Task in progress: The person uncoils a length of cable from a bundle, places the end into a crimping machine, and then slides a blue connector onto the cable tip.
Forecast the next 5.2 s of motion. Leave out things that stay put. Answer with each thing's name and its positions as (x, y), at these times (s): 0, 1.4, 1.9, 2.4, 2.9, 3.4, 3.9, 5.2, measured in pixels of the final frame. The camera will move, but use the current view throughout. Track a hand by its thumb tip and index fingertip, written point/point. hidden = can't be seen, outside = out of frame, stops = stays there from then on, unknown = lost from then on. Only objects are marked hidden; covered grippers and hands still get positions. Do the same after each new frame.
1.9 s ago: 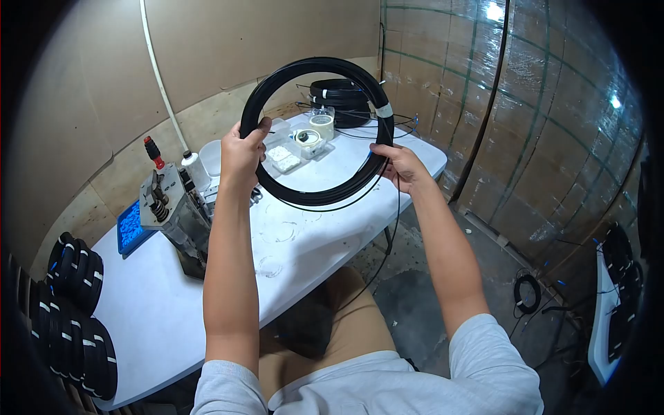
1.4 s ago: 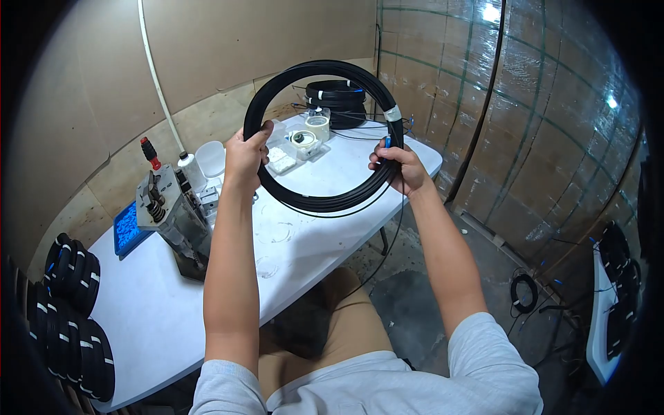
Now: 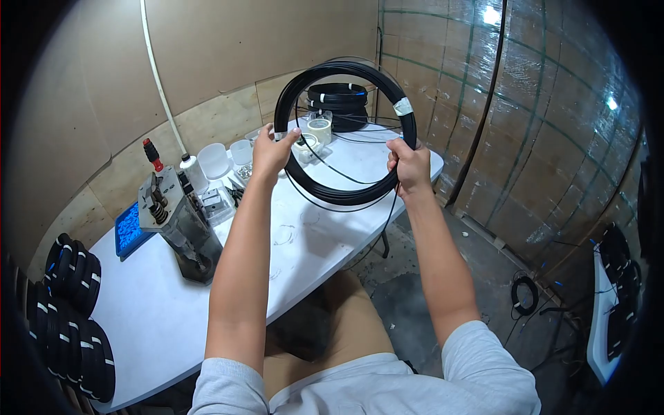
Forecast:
black cable coil: (345, 133) (334, 151) (337, 150) (332, 154) (330, 148) (334, 161) (335, 171) (343, 202)
left hand: (296, 126)/(277, 125) (313, 130)/(302, 140) (302, 133)/(294, 139) (265, 112)/(283, 138) (239, 126)/(263, 145) (258, 130)/(283, 133) (286, 145)/(282, 152) (306, 188)/(301, 173)
right hand: (388, 142)/(392, 149) (355, 176)/(358, 172) (408, 87)/(410, 56) (385, 78)/(379, 71) (399, 102)/(397, 103) (390, 111)/(386, 109) (378, 124)/(378, 126) (367, 172)/(369, 168)

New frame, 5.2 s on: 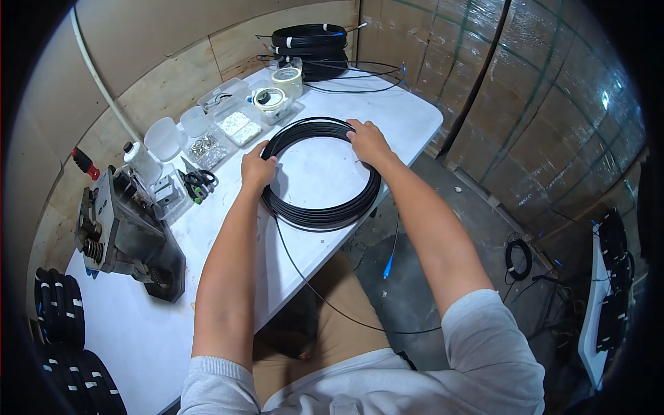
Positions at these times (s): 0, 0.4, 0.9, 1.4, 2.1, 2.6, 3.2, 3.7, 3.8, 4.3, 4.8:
black cable coil: (321, 173) (319, 174) (320, 173) (332, 156) (335, 149) (336, 149) (338, 156) (337, 157) (336, 157) (334, 161) (335, 164)
left hand: (272, 159)/(264, 141) (274, 158)/(263, 144) (280, 159)/(257, 156) (295, 155)/(274, 141) (297, 147)/(278, 133) (286, 142)/(276, 141) (285, 173)/(285, 161) (287, 183)/(281, 167) (284, 186)/(280, 169) (281, 185)/(280, 169) (276, 196)/(279, 182)
right hand: (350, 134)/(352, 127) (361, 147)/(361, 127) (364, 149)/(366, 135) (374, 137)/(373, 121) (371, 124)/(371, 114) (312, 192)/(302, 171) (308, 189)/(302, 163) (288, 186)/(289, 158) (288, 190)/(291, 160) (292, 195)/(297, 174) (314, 208)/(304, 178)

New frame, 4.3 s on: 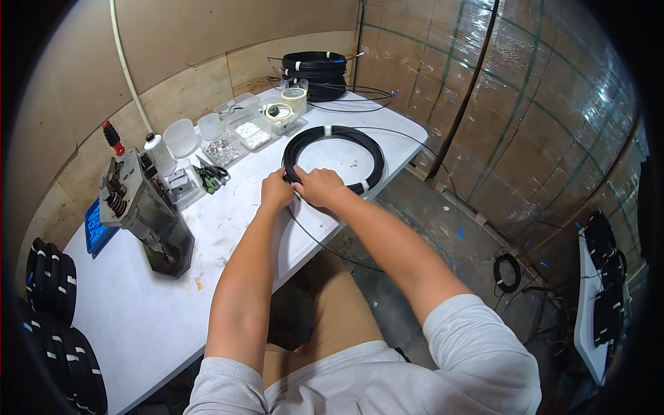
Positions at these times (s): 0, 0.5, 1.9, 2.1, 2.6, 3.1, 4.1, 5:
black cable coil: (333, 163) (334, 164) (325, 161) (325, 162) (326, 164) (324, 165) (326, 177) (272, 188)
left hand: (287, 181)/(287, 169) (282, 190)/(286, 179) (281, 187)/(280, 171) (278, 194)/(277, 175) (264, 195)/(267, 182) (245, 204)/(247, 200) (230, 235)/(230, 229) (185, 262)/(186, 256)
right hand: (297, 187)/(302, 172) (315, 199)/(308, 174) (316, 197)/(306, 180) (325, 197)/(315, 182) (284, 187)/(293, 177) (279, 184)/(287, 167) (280, 204)/(286, 183) (235, 215)/(241, 195)

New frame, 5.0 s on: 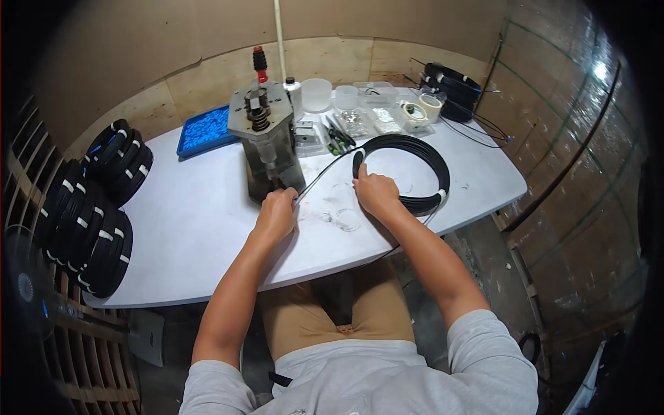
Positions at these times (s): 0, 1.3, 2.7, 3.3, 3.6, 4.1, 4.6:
left hand: (291, 202)/(294, 197) (271, 196)/(270, 192) (263, 191)/(264, 188) stops
right hand: (355, 183)/(366, 168) (289, 194)/(286, 189) (297, 184)/(294, 179) (298, 186)/(292, 180) stops

